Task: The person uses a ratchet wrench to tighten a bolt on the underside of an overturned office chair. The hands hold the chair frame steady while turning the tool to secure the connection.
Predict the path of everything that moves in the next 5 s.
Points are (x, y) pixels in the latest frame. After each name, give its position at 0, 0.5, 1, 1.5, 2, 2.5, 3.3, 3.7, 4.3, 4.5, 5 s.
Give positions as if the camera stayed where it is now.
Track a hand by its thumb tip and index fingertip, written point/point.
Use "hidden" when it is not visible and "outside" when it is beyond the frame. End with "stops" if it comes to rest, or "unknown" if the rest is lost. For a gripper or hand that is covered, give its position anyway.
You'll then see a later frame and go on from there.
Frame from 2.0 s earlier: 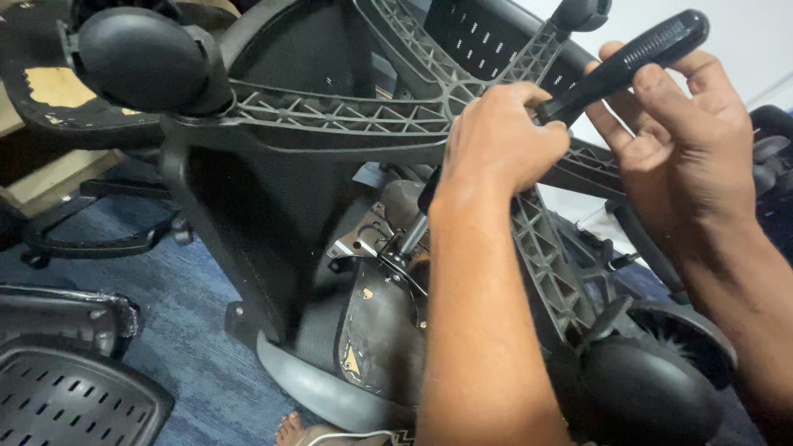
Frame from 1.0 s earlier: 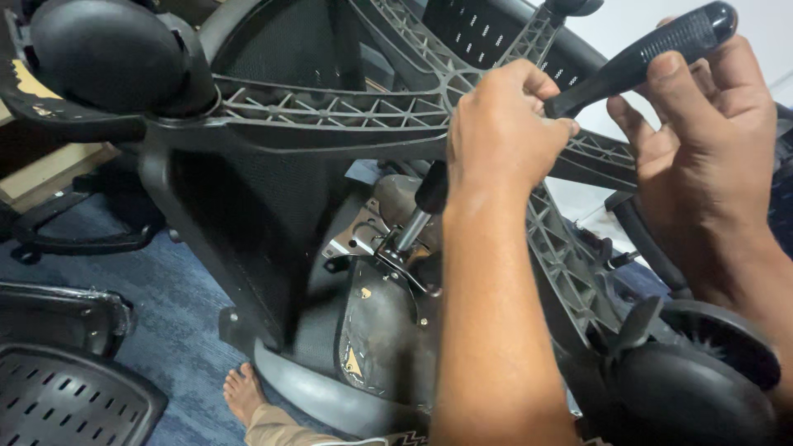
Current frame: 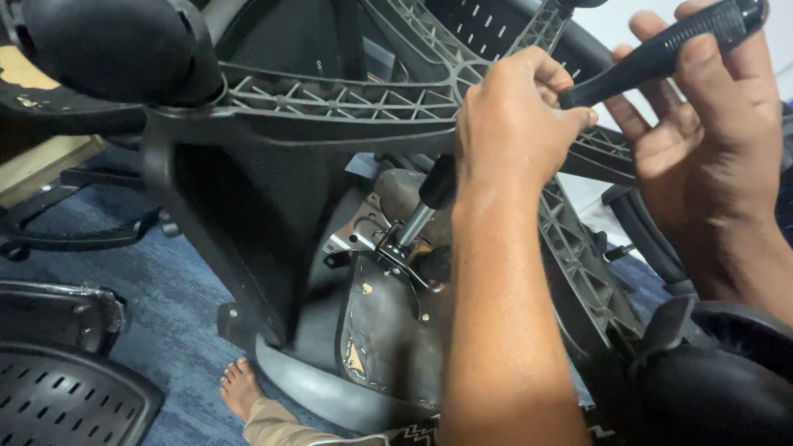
black ribbed-handle hand tool: (659, 55) (660, 53) (652, 42) (652, 44) (651, 43) (652, 44) (660, 50) (655, 47) (654, 40) (663, 47) (655, 36)
left hand: (597, 115)/(560, 90) (587, 123)/(555, 104) (580, 104)/(564, 74) (581, 104)/(569, 77) (574, 99)/(567, 80) (581, 92)/(568, 75) (576, 116)/(562, 92) (583, 108)/(562, 79) (578, 101)/(562, 72) (584, 114)/(556, 83) (584, 98)/(572, 71)
right hand: (694, 60)/(694, 27) (702, 43)/(694, 15) (693, 60)/(690, 29) (692, 54)/(700, 28) (691, 51)/(695, 28) (691, 45)/(708, 12) (682, 49)/(700, 10) (689, 56)/(691, 25) (694, 48)/(711, 19) (696, 48)/(714, 21) (701, 46)/(707, 11)

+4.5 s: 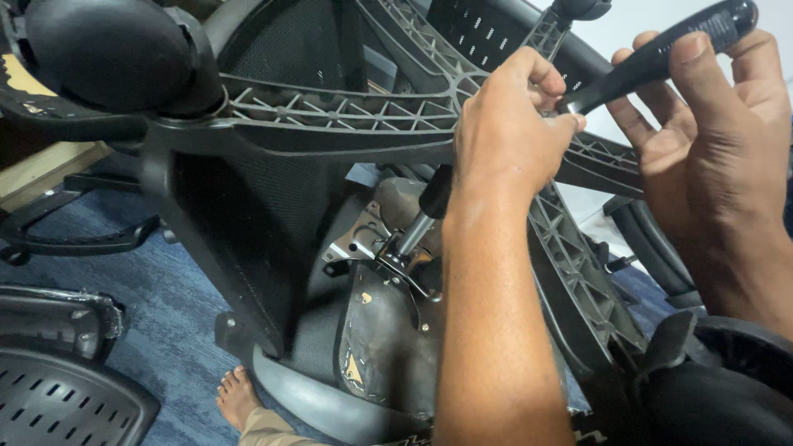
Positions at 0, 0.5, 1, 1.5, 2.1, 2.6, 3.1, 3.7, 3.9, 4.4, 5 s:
black ribbed-handle hand tool: (655, 58) (648, 48) (649, 44) (643, 45) (647, 46) (649, 49) (650, 49) (658, 55) (656, 60) (659, 67) (661, 59)
left hand: (579, 124)/(551, 93) (579, 109)/(567, 82) (585, 107)/(567, 84) (582, 104)/(572, 79) (583, 108)/(565, 76) (576, 109)/(564, 80) (578, 106)/(571, 77) (589, 118)/(570, 77) (582, 134)/(558, 92) (582, 140)/(562, 104) (583, 121)/(574, 83)
right hand: (687, 60)/(705, 34) (692, 59)/(698, 24) (679, 50)/(700, 17) (683, 56)/(697, 27) (684, 60)/(710, 21) (689, 65)/(707, 35) (685, 68)/(709, 26) (690, 64)/(719, 27) (683, 67)/(709, 28) (691, 73)/(728, 29) (690, 72)/(713, 37)

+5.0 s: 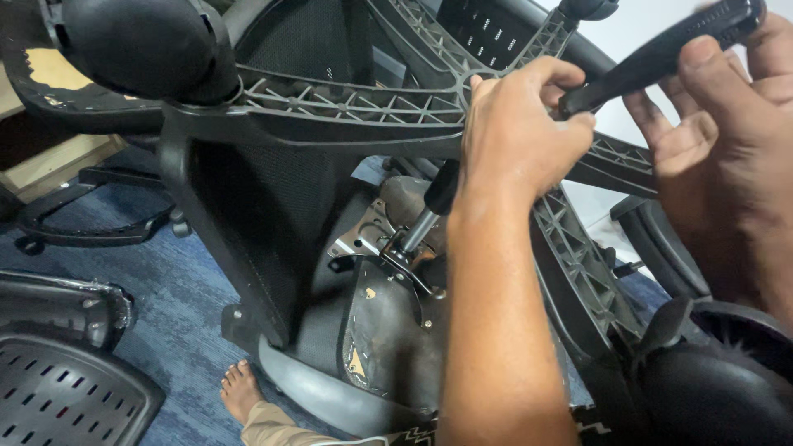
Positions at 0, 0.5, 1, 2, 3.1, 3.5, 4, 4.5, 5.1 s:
right hand: (688, 68)/(710, 35) (687, 72)/(723, 27) (687, 71)/(720, 30) (688, 61)/(734, 14) (678, 67)/(713, 24) (679, 72)/(703, 46) (679, 69)/(712, 48) (684, 65)/(721, 30) (691, 59)/(715, 25)

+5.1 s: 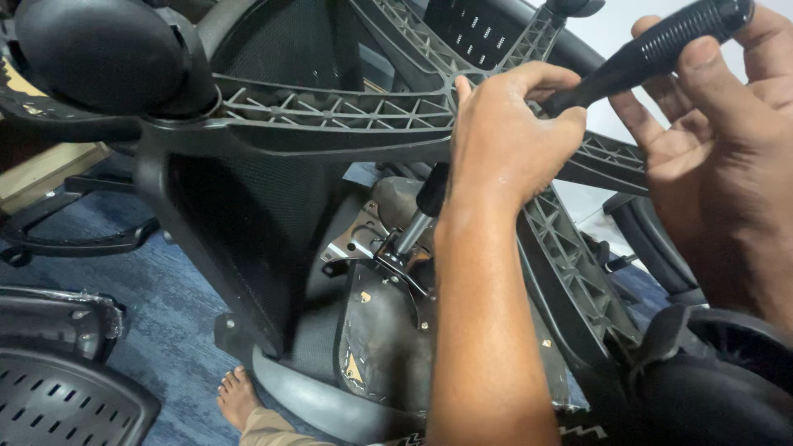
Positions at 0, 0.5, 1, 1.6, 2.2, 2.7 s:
right hand: (689, 58)/(713, 22) (682, 71)/(717, 22) (680, 73)/(710, 29) (692, 58)/(726, 21) (689, 68)/(707, 33) (690, 68)/(720, 22)

